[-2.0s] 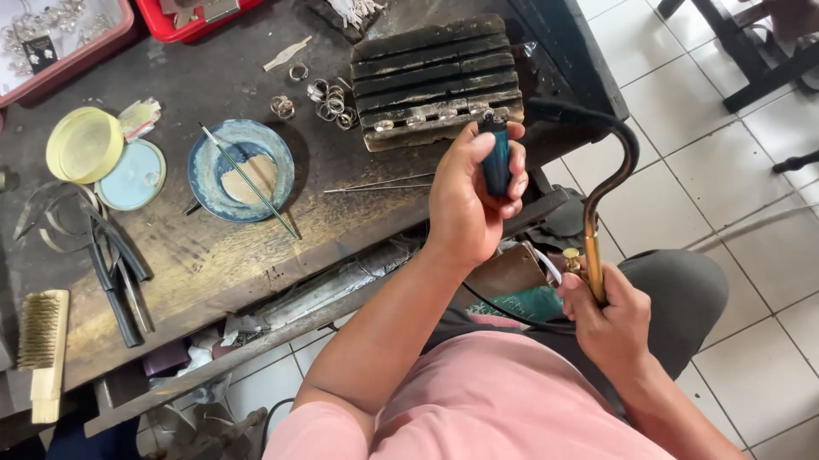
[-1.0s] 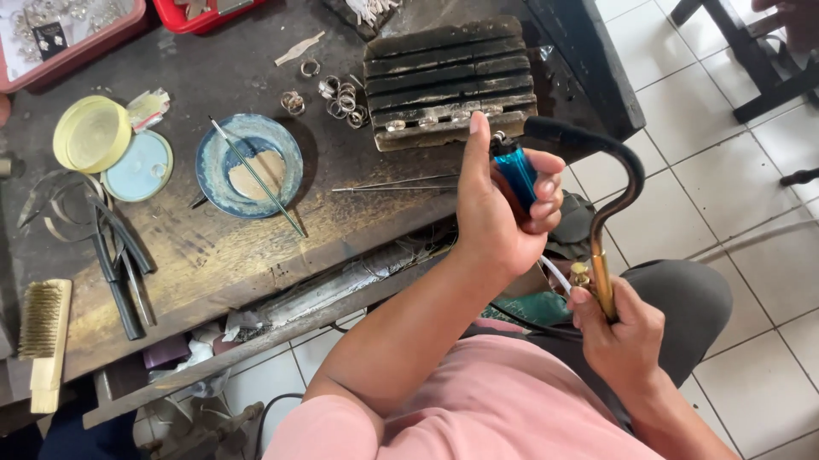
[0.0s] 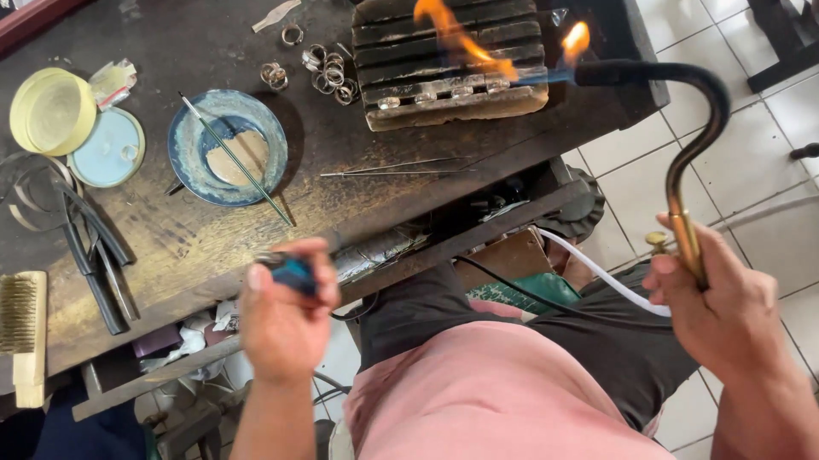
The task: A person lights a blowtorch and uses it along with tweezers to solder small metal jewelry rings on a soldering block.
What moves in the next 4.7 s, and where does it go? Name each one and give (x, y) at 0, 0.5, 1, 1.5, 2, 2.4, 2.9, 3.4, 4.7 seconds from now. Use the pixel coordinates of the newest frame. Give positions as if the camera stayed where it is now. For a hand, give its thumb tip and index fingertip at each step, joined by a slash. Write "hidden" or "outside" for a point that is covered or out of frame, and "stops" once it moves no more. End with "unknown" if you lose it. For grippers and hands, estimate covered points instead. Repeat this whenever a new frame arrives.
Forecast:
blue lighter: (292, 272) (192, 270) (178, 254) stops
curved blowtorch with brass handle: (704, 138) (739, 149) (723, 142) (705, 149) (694, 150) (690, 157) (696, 165) (711, 159) (693, 155)
long metal tweezers: (390, 170) (390, 170) (390, 170) (397, 166) (377, 174) (382, 187) (381, 206) (379, 206) (376, 201)
left hand: (262, 271)/(318, 254) (196, 279)/(174, 249) (354, 206)/(342, 169) (339, 172)/(354, 163) (352, 180)/(354, 175) (414, 173)/(407, 155) (400, 187)/(393, 169) (394, 190)/(388, 168) (389, 187)/(378, 171)
right hand: (668, 255)/(664, 220) (679, 225)/(678, 205) (651, 239)/(681, 226) (660, 233)/(681, 242) (657, 239)/(679, 246) (657, 240)/(683, 248) (695, 248)/(715, 236) (683, 255)/(703, 256) (691, 247)/(716, 242)

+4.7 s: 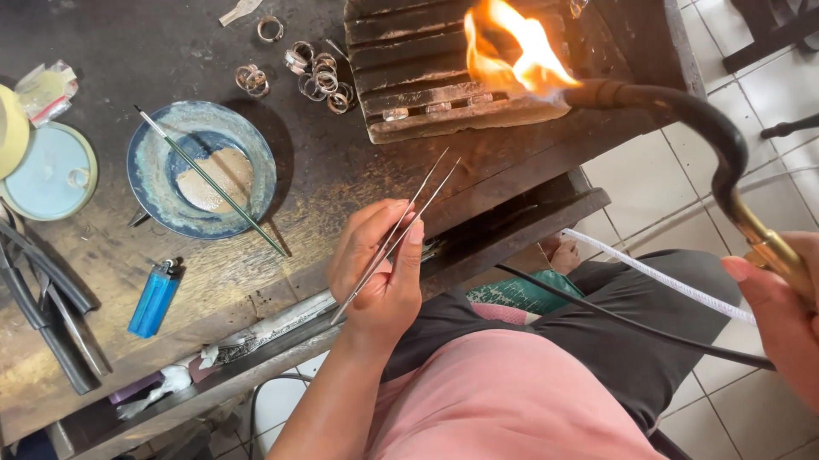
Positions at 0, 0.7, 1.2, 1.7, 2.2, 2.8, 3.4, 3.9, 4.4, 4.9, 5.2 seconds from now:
curved blowtorch with brass handle: (731, 166) (737, 149) (726, 142) (733, 139) (703, 155) (724, 141) (695, 144) (692, 148) (645, 147) (753, 128) (706, 136)
long metal tweezers: (395, 238) (397, 239) (397, 241) (396, 243) (396, 246) (397, 245) (393, 248) (422, 264) (424, 263) (422, 258) (419, 257)
left hand: (415, 226)/(402, 208) (415, 226)/(406, 209) (416, 227)/(407, 211) (416, 229)/(406, 213) (416, 230)/(407, 214) (416, 230)/(407, 214) (413, 234)/(404, 218) (439, 248)/(430, 233) (440, 252)/(433, 236) (437, 250)/(433, 232) (431, 243)/(429, 228)
right hand: (731, 266)/(754, 258) (714, 271)/(743, 264) (716, 262)/(738, 272) (734, 259)/(763, 272) (726, 273)/(746, 271) (723, 266)/(754, 285) (708, 269)/(745, 278) (708, 273)/(749, 295) (693, 263)/(723, 260) (738, 260)/(760, 276) (713, 267)/(741, 277)

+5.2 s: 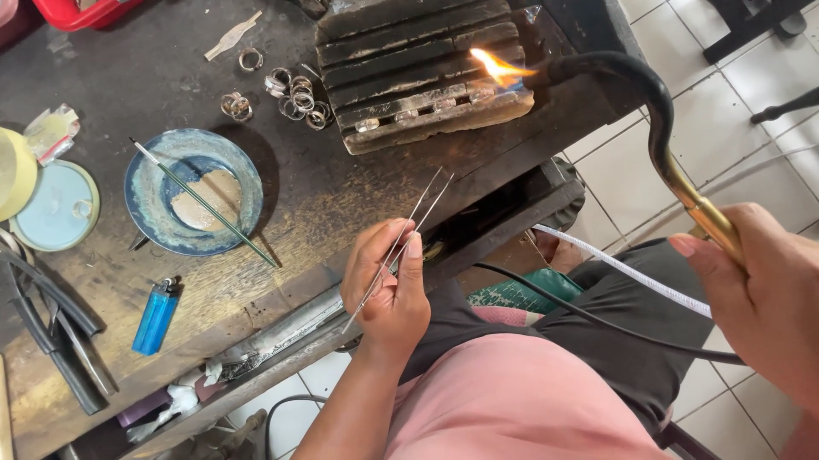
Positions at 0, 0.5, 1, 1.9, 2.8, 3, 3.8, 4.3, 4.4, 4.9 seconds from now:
curved blowtorch with brass handle: (662, 119) (660, 90) (733, 66) (661, 92) (661, 130) (697, 117) (661, 132) (713, 121) (700, 127) (657, 137)
long metal tweezers: (397, 252) (396, 241) (416, 227) (395, 253) (417, 204) (418, 204) (421, 206) (419, 211) (417, 213) (418, 225)
left hand: (409, 240)/(405, 225) (408, 237)/(400, 216) (433, 221)/(427, 204) (403, 251)/(396, 232) (428, 208)/(414, 187) (430, 206)/(414, 187) (432, 205)/(417, 187) (431, 212)/(415, 192) (430, 214)/(413, 195) (430, 226)/(414, 208)
right hand: (683, 242)/(712, 250) (683, 206)/(697, 219) (732, 186)/(743, 190) (700, 210)/(730, 215) (677, 233)/(690, 221) (688, 231)/(703, 233) (664, 235)/(688, 229) (683, 235)/(694, 243) (678, 237)/(693, 261) (677, 241)/(691, 233)

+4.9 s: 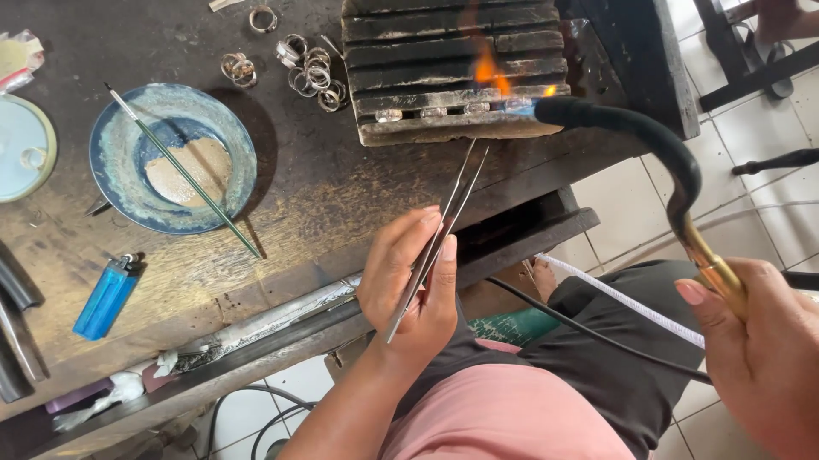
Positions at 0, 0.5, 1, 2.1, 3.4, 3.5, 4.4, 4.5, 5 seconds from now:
curved blowtorch with brass handle: (687, 181) (750, 180) (684, 195) (663, 196) (719, 180) (717, 196) (747, 183) (747, 177) (700, 187)
left hand: (448, 242)/(435, 220) (449, 244)/(438, 221) (448, 242)/(437, 223) (445, 243)/(434, 225) (445, 245)/(433, 227) (446, 243)/(436, 227) (445, 245)/(433, 227) (445, 249)/(436, 229) (432, 253)/(420, 235)
right hand: (693, 291)/(705, 284) (697, 293)/(698, 307) (689, 294)/(700, 285) (683, 294)/(696, 283) (707, 293)/(719, 293) (699, 305)/(708, 309) (710, 293)/(721, 308) (714, 290)/(724, 302) (696, 296)/(710, 299)

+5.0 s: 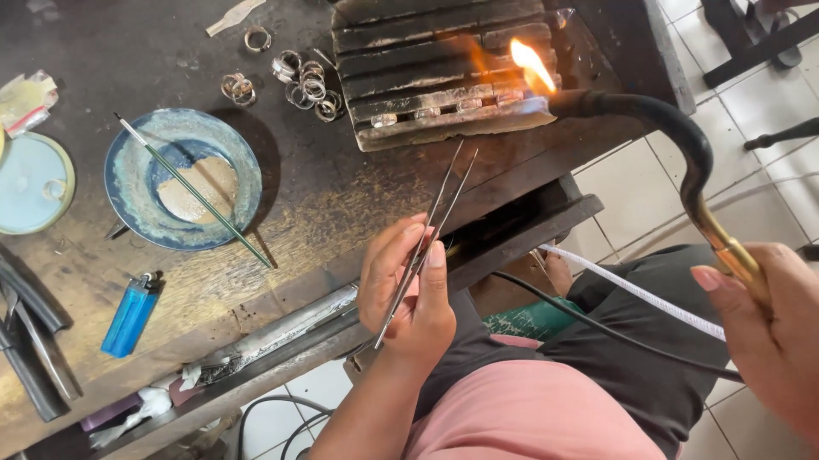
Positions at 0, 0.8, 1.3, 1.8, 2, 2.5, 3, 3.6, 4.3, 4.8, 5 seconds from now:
curved blowtorch with brass handle: (699, 164) (742, 154) (677, 145) (718, 144) (688, 145) (694, 140) (650, 137) (685, 165) (711, 142) (697, 150) (628, 169)
right hand: (704, 273)/(719, 275) (712, 272)/(728, 279) (692, 257)/(709, 258) (679, 264)/(695, 267) (669, 262)/(697, 260) (682, 256)/(703, 280) (670, 256)/(712, 269) (708, 274)/(722, 268) (703, 262)/(725, 279) (703, 264)/(723, 272) (683, 267)/(690, 257)

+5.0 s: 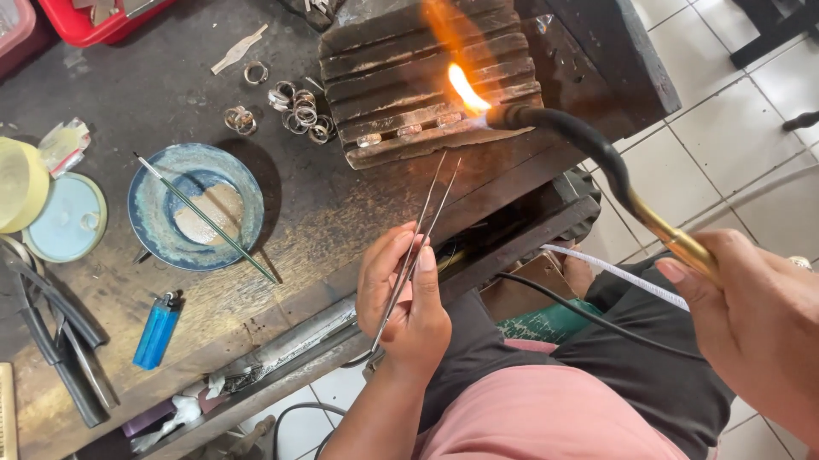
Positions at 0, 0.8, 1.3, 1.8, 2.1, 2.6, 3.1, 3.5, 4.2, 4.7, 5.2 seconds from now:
curved blowtorch with brass handle: (616, 170) (721, 141) (623, 160) (721, 138) (705, 133) (642, 135) (729, 120) (718, 135) (755, 139) (750, 137) (758, 136)
right hand: (676, 267)/(686, 255) (706, 262)/(725, 278) (677, 256)/(695, 248) (709, 262)/(732, 290) (704, 260)/(723, 273) (677, 250)/(699, 255) (723, 256)/(724, 249) (707, 261)/(725, 266) (733, 269)/(756, 257) (733, 270)/(755, 257) (743, 267)/(759, 262)

